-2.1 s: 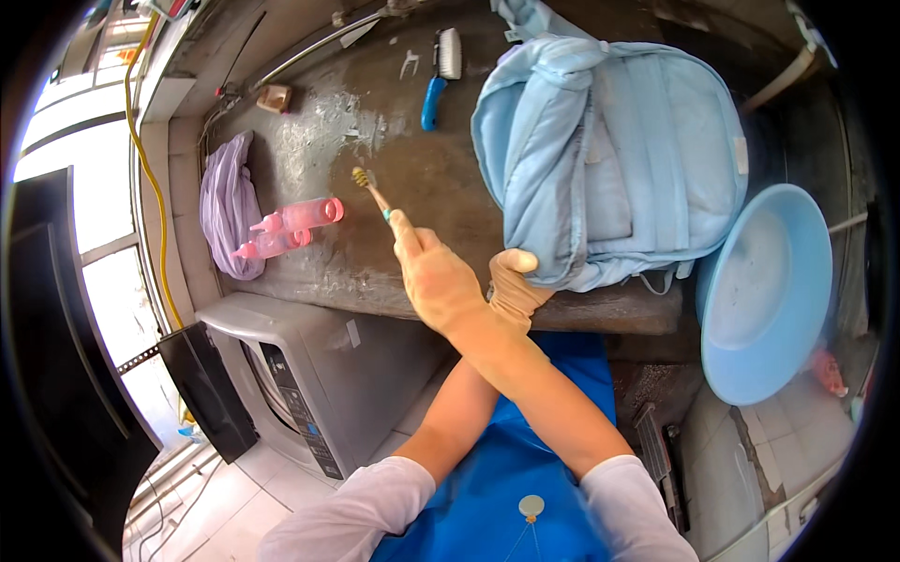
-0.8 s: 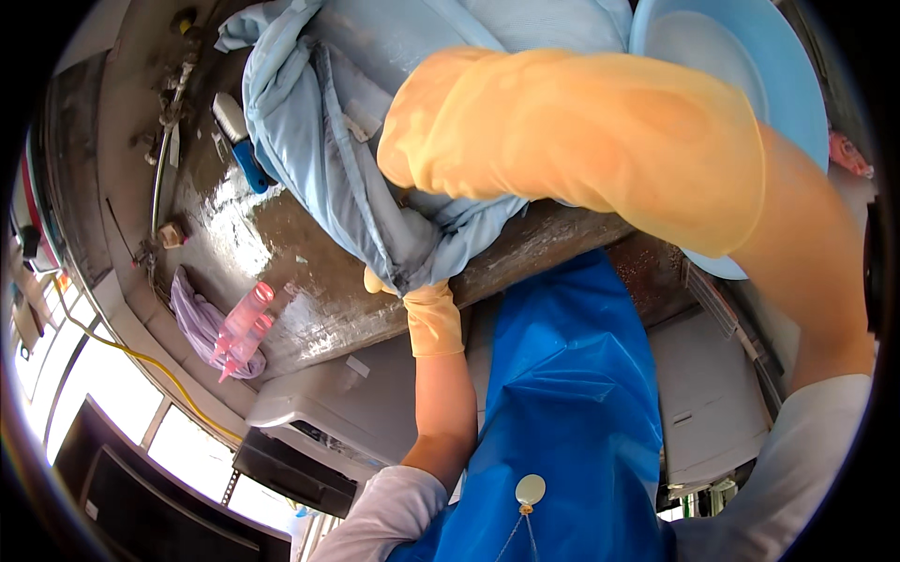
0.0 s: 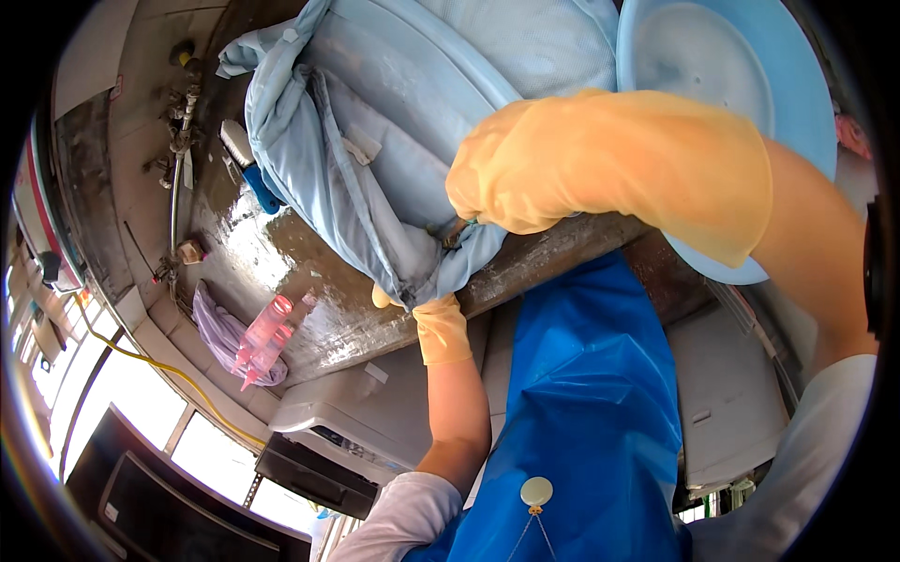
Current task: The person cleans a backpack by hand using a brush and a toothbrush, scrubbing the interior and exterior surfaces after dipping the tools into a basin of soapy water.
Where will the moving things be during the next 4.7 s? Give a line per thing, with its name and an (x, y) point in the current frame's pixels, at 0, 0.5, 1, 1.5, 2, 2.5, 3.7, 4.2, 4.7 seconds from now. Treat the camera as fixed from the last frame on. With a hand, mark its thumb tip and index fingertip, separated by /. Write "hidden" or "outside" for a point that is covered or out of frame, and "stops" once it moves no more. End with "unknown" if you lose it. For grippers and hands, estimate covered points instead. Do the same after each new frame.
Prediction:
light blue backpack: (415, 112) (415, 113) (439, 110) (446, 114) (434, 121) (418, 131) (383, 67) (410, 109) (430, 107)
green and white toothbrush: (461, 226) (471, 189) (340, 313) (349, 330) (473, 233) (463, 232) hidden (378, 243) (301, 302)
left hand: (403, 235)/(407, 204) (403, 238)/(394, 211) (417, 255)/(422, 218) (439, 235)/(419, 221) (436, 231)/(399, 232) (443, 232)/(402, 226) (447, 245)/(407, 247) (428, 241)/(406, 230) (428, 239)/(419, 210)
right hand: (507, 211)/(505, 215) (501, 174)/(501, 183) (388, 343)/(333, 332) (420, 353)/(368, 322) (544, 269)/(498, 229) (527, 260)/(500, 226) (486, 226)/(475, 216) (450, 272)/(412, 242) (373, 326)/(332, 293)

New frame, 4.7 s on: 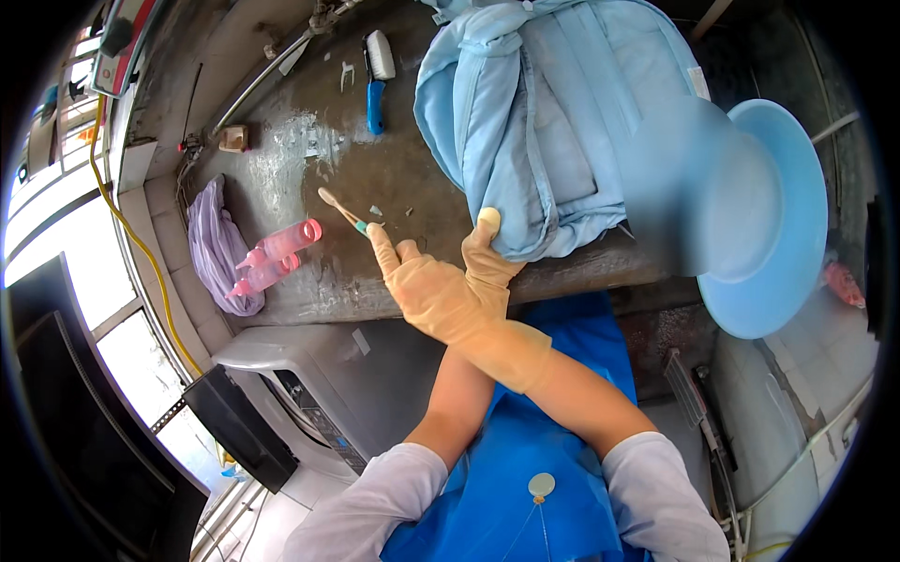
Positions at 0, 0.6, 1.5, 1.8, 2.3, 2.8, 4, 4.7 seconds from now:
light blue backpack: (555, 124) (561, 118) (557, 117) (560, 113) (558, 112) (557, 112) (549, 104) (548, 103)
green and white toothbrush: (360, 225) (728, 225) (535, 241) (524, 221) (520, 242) (511, 210) (506, 241) (507, 248)
left hand: (505, 223)/(497, 200) (512, 211)/(510, 188) (530, 215)/(492, 190) (518, 209)/(494, 187) (508, 200)/(483, 179) (503, 202)/(481, 177) (485, 189)/(462, 166) (480, 189)/(481, 169)
right hand: (419, 278)/(397, 230) (727, 247)/(727, 246) (545, 294)/(555, 243) (533, 286)/(553, 233) (521, 298)/(551, 251) (520, 281)/(541, 231) (508, 296)/(531, 244) (514, 292)/(538, 240)

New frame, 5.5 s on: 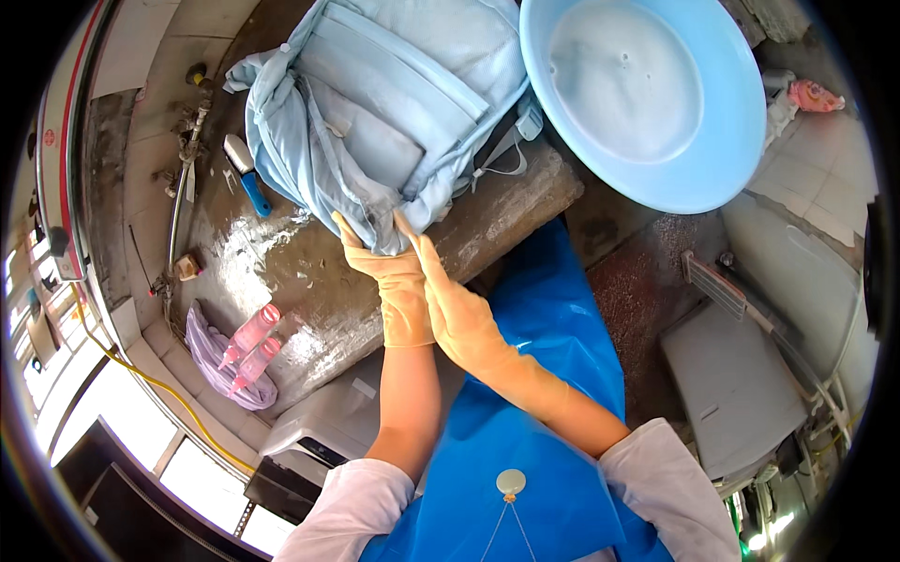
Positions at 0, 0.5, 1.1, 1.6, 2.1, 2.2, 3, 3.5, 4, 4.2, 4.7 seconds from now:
light blue backpack: (380, 105) (377, 101) (396, 89) (400, 79) (386, 88) (376, 96) (380, 98) (403, 80) (391, 101) (397, 90) (398, 98)
green and white toothbrush: (413, 236) (424, 242) (351, 236) (300, 232) stops
blue-handled scrub brush: (246, 174) (246, 174) (246, 174) (230, 171) (639, 98) (624, 87) (437, 208) (429, 194) (420, 178) (418, 175) (412, 165)
left hand: (394, 201)/(339, 201) (380, 210)/(352, 194) (388, 200)/(387, 180) (414, 203)/(398, 184) (375, 182)/(394, 168) (361, 199)/(386, 175) (382, 180)/(394, 175) (400, 178)/(410, 176) (403, 190)/(411, 186) (404, 187)/(413, 186) (398, 192)/(404, 189)
right hand: (425, 279)/(427, 225) (443, 289)/(440, 233) (256, 228)/(247, 210) (256, 192)/(245, 152) (639, 112)/(649, 86) (623, 113)/(631, 82) (445, 220)/(431, 168) (384, 141)/(374, 99) (421, 183)/(399, 130) (368, 130)/(354, 90) (407, 176)/(388, 132)

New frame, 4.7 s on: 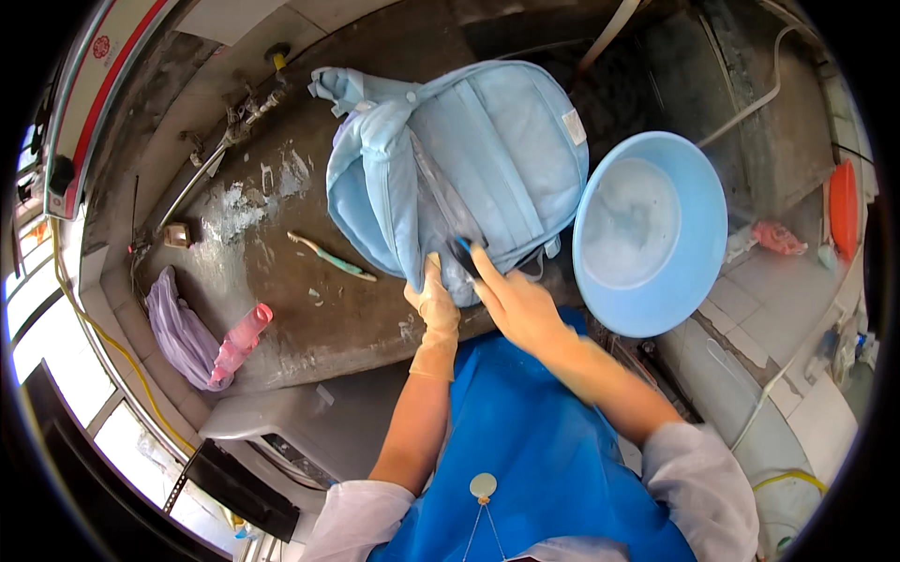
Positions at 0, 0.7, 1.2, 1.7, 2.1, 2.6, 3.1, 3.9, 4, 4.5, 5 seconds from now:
blue-handled scrub brush: (468, 253) (451, 220) (471, 287) (465, 271) (475, 259) (467, 305) (459, 230) (609, 236) (550, 261) (490, 221) (493, 288)
left hand: (430, 252)/(433, 249) (430, 247)/(435, 241) (432, 241)/(432, 234) (422, 243)/(431, 234) (422, 246)/(430, 236) (413, 251)/(422, 238) (420, 242)/(425, 230) (464, 259)/(409, 260) (458, 245)/(407, 249) (469, 246)/(457, 235) (469, 263)/(455, 245)
right hand: (460, 258)/(455, 216) (467, 266)/(467, 226) (479, 310)/(482, 268) (468, 290)/(480, 248) (475, 293)/(488, 253) (471, 310)/(484, 271) (471, 266)/(482, 227) (601, 261)/(617, 226) (551, 285)/(571, 242) (488, 263)/(498, 226) (496, 301)/(508, 262)

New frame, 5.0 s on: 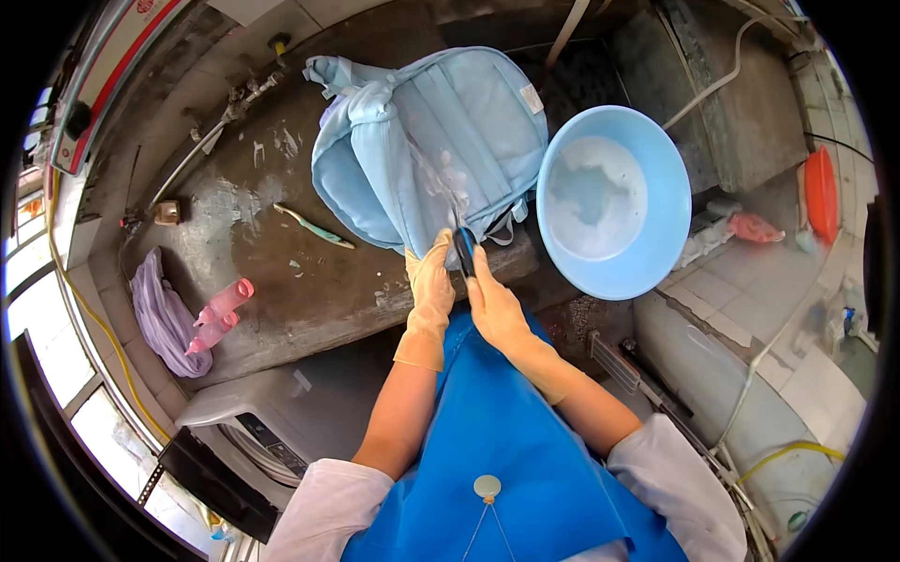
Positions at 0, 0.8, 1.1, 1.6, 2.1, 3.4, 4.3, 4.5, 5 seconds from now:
blue-handled scrub brush: (467, 254) (490, 196) (451, 201) (460, 238) (449, 207) (416, 163) (446, 235) (447, 239) (449, 249)
left hand: (444, 231)/(431, 217) (423, 229)/(397, 244) (442, 233)/(405, 240) (420, 236)/(424, 223) (412, 236)/(420, 225) (414, 234)/(415, 231) (400, 238)/(406, 235) (405, 233)/(412, 230) (397, 243)/(405, 237)
right hand: (470, 266)/(481, 229) (484, 216)/(496, 189) (464, 226)/(465, 208) (464, 260)/(469, 230) (457, 237)/(462, 208) (428, 192)/(428, 159) (438, 241)/(437, 204) (415, 195)/(417, 165) (438, 239)/(436, 202)

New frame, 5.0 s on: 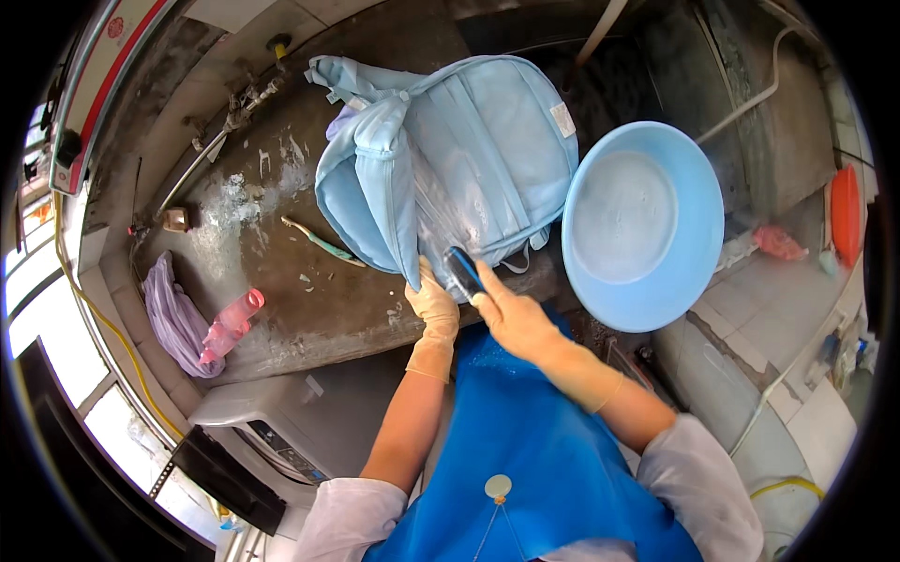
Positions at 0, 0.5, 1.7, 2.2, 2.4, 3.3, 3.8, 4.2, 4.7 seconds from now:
light blue backpack: (443, 166) (458, 161) (440, 159) (446, 164) (458, 160) (446, 169) (461, 163) (464, 161) (447, 165)
blue-handled scrub brush: (467, 275) hidden (576, 229) (470, 257) (421, 148) (481, 233) (483, 239) (485, 244) (488, 250)
left hand: (414, 257)/(423, 250) (425, 248)/(432, 242) (420, 231)/(402, 226) (414, 230)/(408, 245) (427, 226)/(420, 241) (437, 230)/(432, 249) stops
right hand: (455, 264)/(455, 223) (438, 218)/(442, 184) (571, 262)/(590, 225) (480, 283)/(482, 245) (430, 192)/(437, 154) (477, 238)/(488, 201) (448, 168)/(461, 134) (444, 170)/(455, 137) (486, 251)/(492, 209)

